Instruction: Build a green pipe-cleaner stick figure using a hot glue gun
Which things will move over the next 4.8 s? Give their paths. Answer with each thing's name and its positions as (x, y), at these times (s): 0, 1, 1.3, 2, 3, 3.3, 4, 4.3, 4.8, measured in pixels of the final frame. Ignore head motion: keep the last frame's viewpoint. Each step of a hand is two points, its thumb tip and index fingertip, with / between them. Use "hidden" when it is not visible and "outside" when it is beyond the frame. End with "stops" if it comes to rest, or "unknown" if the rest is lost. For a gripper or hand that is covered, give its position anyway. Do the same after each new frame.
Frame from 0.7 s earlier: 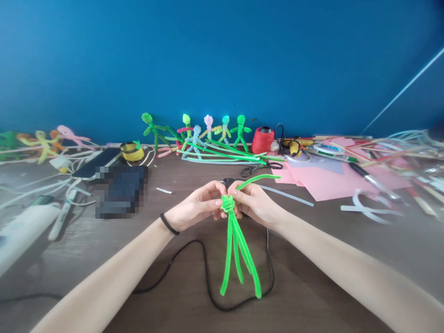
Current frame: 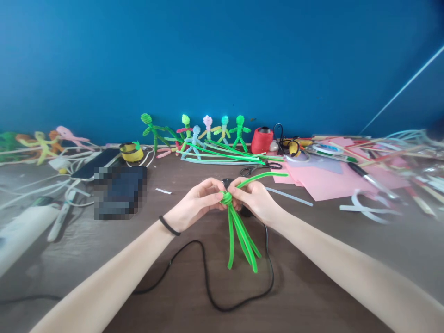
green pipe-cleaner figure with long loose strands: (231, 212) (231, 212) (232, 211) (233, 204) (226, 205) stops
left hand: (224, 196)/(223, 192) (225, 201)/(224, 191) (228, 203)/(223, 186) (225, 197)/(218, 175) (221, 188)/(223, 184) (222, 191)/(223, 186) (222, 192)/(225, 187) stops
right hand: (228, 189)/(230, 193) (231, 186)/(232, 193) (229, 190)/(233, 192) (230, 188)/(234, 189) (235, 186)/(238, 184) (237, 184)/(240, 186) (232, 189)/(235, 189) stops

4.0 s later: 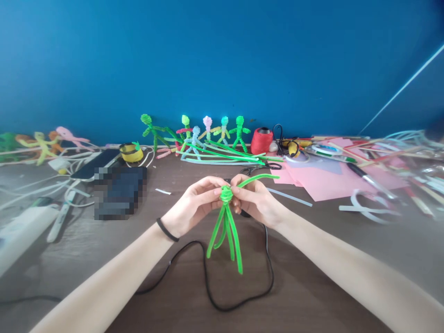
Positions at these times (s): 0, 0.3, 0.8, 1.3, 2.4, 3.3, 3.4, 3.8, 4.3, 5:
green pipe-cleaner figure with long loose strands: (225, 207) (225, 206) (225, 206) (226, 205) (203, 197) (202, 202) (201, 202) (200, 205) (203, 204) (204, 205)
black hot glue gun: (245, 214) (245, 214) (245, 214) (245, 214) (240, 186) (241, 175) (240, 175) (235, 179) stops
left hand: (222, 192)/(225, 187) (221, 189)/(225, 185) (224, 189)/(227, 187) (223, 187)/(226, 185) (198, 180)/(201, 175) (199, 190)/(200, 182) (199, 191)/(201, 184) (200, 194)/(202, 184) (200, 194)/(205, 184) (201, 195)/(206, 185)
right hand: (232, 189)/(235, 190) (232, 188)/(234, 188) (232, 187)/(234, 188) (231, 187)/(234, 187) (240, 196)/(251, 201) (243, 197)/(241, 203) (239, 195)/(240, 204) (234, 199)/(240, 202) stops

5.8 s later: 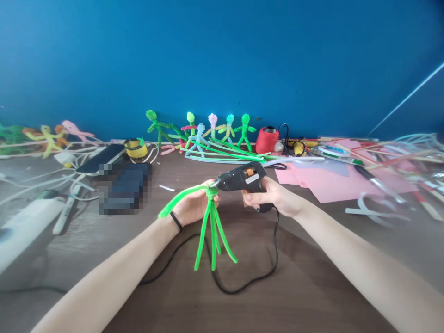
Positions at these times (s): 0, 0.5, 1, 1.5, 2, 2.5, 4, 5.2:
green pipe-cleaner figure with long loose strands: (211, 203) (210, 203) (210, 202) (210, 202) (211, 203) (215, 205) (223, 210) (228, 211)
black hot glue gun: (246, 178) (247, 178) (253, 172) (255, 169) (251, 178) (249, 172) stops
left hand: (209, 194)/(214, 182) (209, 194)/(213, 183) (208, 194)/(213, 183) (209, 194)/(214, 186) (210, 193)/(213, 186) (214, 191)/(218, 186) (221, 197)/(227, 194) (227, 197)/(231, 194)
right hand: (243, 198)/(249, 199) (244, 199)/(250, 205) (248, 191)/(251, 197) (249, 176)/(250, 186) (247, 186)/(260, 195) (241, 186)/(240, 181) (237, 195)/(235, 195) (239, 191)/(236, 190)

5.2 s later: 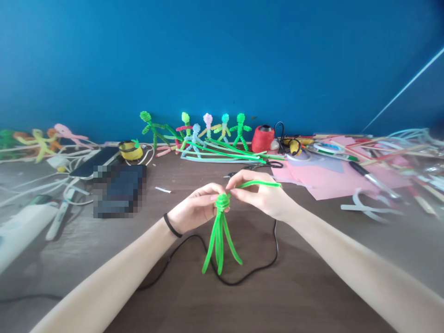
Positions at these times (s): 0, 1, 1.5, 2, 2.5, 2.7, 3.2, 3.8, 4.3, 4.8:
green pipe-cleaner figure with long loose strands: (221, 212) (221, 213) (220, 209) (222, 201) (223, 194) (223, 193) (226, 197) (223, 194) (217, 190) (205, 187)
black hot glue gun: (237, 173) (237, 173) (237, 173) (237, 173) (237, 173) (237, 173) (237, 173) (237, 173) (248, 177) (255, 169)
left hand: (219, 198)/(224, 194) (221, 199)/(224, 197) (224, 196)/(223, 188) (224, 185)/(223, 189) (229, 186)/(225, 182) (228, 185)/(225, 182) (226, 193)/(228, 189) (221, 192)/(221, 186) (216, 191)/(214, 182) (204, 187)/(203, 180)
right hand: (232, 192)/(229, 191) (227, 203)/(226, 197) (229, 200)/(227, 196) (230, 191)/(230, 188) (232, 188)/(232, 186) (236, 187)/(233, 183) (241, 199)/(246, 193) (240, 205)/(235, 194) (247, 187)/(259, 188) (259, 177)/(255, 179)

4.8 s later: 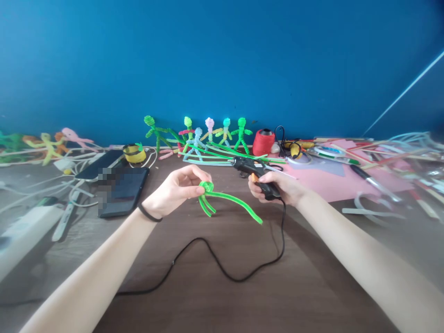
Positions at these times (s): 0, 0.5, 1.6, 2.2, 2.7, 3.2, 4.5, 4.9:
green pipe-cleaner figure with long loose strands: (207, 191) (212, 198) (213, 199) (213, 200) (213, 199) (213, 200) (218, 197) (218, 197)
black hot glue gun: (255, 173) (255, 181) stops
left hand: (206, 191)/(205, 184) (212, 200)/(210, 192) (214, 202)/(213, 193) (213, 203)/(212, 194) (214, 204)/(211, 194) (213, 204)/(211, 195) (221, 204)/(217, 192) (221, 205)/(216, 193)
right hand: (260, 181)/(255, 183) (270, 202)/(262, 205) (256, 203)/(259, 200) (254, 203)/(263, 204) (255, 204)/(266, 207) (254, 203)/(265, 205) (256, 201)/(255, 197) (256, 202)/(257, 197)

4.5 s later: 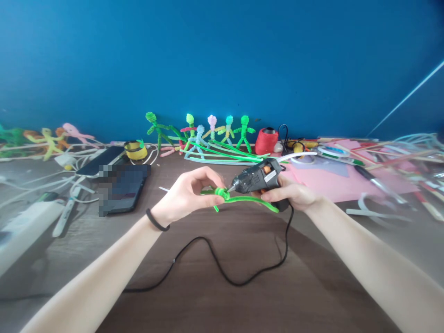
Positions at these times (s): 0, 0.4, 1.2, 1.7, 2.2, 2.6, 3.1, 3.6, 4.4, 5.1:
black hot glue gun: (260, 179) (260, 178) (261, 178) (261, 178) (261, 178) (261, 178) (262, 178) (263, 167) (256, 178) (251, 176)
right hand: (261, 200)/(260, 196) (261, 201)/(263, 196) (262, 199)/(266, 199) (262, 200)/(267, 199) (262, 200)/(266, 200) (261, 199)/(266, 198) (261, 199)/(262, 195) (259, 181)/(252, 180) (258, 178)/(266, 191) (247, 187)/(248, 191)

